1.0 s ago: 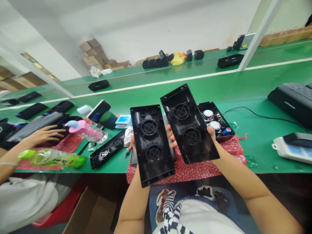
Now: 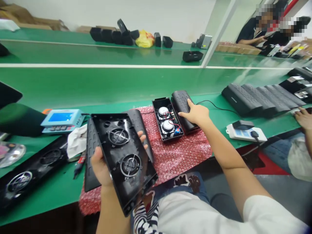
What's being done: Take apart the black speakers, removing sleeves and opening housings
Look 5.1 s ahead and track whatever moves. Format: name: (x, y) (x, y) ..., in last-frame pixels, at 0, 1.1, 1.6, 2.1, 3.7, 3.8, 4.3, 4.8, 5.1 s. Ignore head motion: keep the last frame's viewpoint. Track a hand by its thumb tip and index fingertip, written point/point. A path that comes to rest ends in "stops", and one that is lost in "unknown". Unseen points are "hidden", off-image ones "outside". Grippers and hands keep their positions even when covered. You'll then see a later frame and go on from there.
black textured speaker cover: (184, 107) (184, 108) (183, 107) (173, 112) stops
black textured speaker cover: (124, 158) (123, 158) (123, 158) (123, 159) (187, 109) (179, 105) (166, 113) stops
black textured speaker: (91, 159) (91, 159) (91, 159) (91, 159) (91, 159) (91, 159) (104, 151) (108, 151) (107, 151)
right hand: (179, 113)/(189, 100) (180, 113)/(189, 101) (180, 114)/(190, 101) (183, 96)/(192, 82) (188, 128)/(189, 110) (174, 122)/(189, 103) (159, 127)/(172, 110) stops

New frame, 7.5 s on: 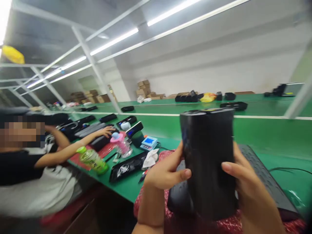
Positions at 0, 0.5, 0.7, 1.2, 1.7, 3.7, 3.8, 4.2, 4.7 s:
black textured speaker: (210, 162) (199, 151) (196, 148) (189, 141) (193, 141) (191, 136) (195, 138) (189, 141) (186, 141)

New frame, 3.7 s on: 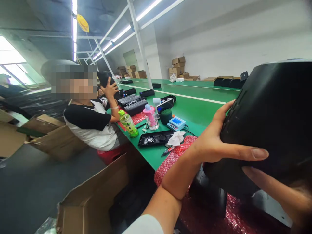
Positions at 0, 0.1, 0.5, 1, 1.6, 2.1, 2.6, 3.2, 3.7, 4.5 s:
black textured speaker: (266, 130) (271, 135) (256, 136) (251, 135) (252, 134) (252, 135) (254, 134) (265, 136) (254, 126) outside
left hand: (285, 157)/(246, 102) (280, 155)/(245, 103) (259, 139)/(243, 105) (256, 138)/(243, 108) (258, 138)/(242, 107) (259, 139)/(243, 106) (260, 138)/(245, 107) (273, 141)/(242, 105) (257, 128)/(230, 101) (225, 139)/(219, 130)

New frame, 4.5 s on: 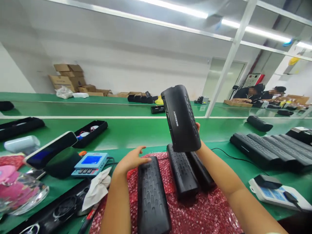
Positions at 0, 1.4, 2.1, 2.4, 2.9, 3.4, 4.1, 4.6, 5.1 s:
black textured speaker: (181, 119) (199, 131) stops
black textured speaker: (153, 194) (146, 195) (156, 190) (156, 189) (157, 193) (159, 193) (159, 193) (159, 193) (155, 195)
left hand: (152, 156)/(146, 148) (143, 161)/(149, 154) (154, 160)/(154, 154) (150, 161)/(151, 154) (148, 164)/(151, 153) (148, 167)/(150, 153) stops
right hand: (193, 120)/(177, 123) (152, 186)/(150, 177) (158, 176)/(155, 175) (157, 187)/(153, 173) (155, 201)/(151, 172) (155, 206)/(152, 169) stops

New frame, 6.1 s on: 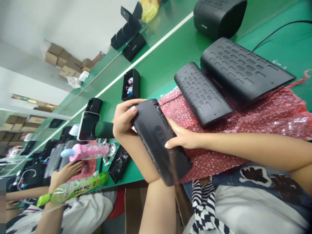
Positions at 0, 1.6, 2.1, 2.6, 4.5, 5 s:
black textured speaker: (161, 142) (170, 136) (164, 90) (160, 56) (182, 39) (182, 39)
black speaker housing with drivers: (131, 84) (131, 84) (131, 84) (131, 84) (151, 133) (148, 132)
right hand: (164, 147)/(158, 117) (160, 136)/(165, 120) unknown

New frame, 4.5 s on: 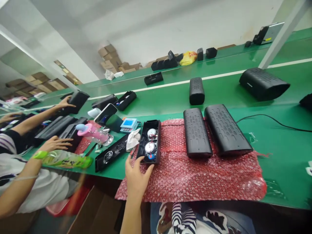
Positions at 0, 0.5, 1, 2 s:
black textured speaker cover: (228, 129) (228, 129) (228, 129) (204, 132)
black textured speaker cover: (197, 132) (196, 131) (182, 132) (181, 134)
black speaker housing with drivers: hidden (199, 148) (184, 143) (183, 141)
black speaker housing with drivers: hidden hidden (223, 139) (205, 140)
left hand: (149, 163)/(143, 158) (218, 137)/(216, 129) (185, 133)/(175, 116) (183, 132)/(178, 123)

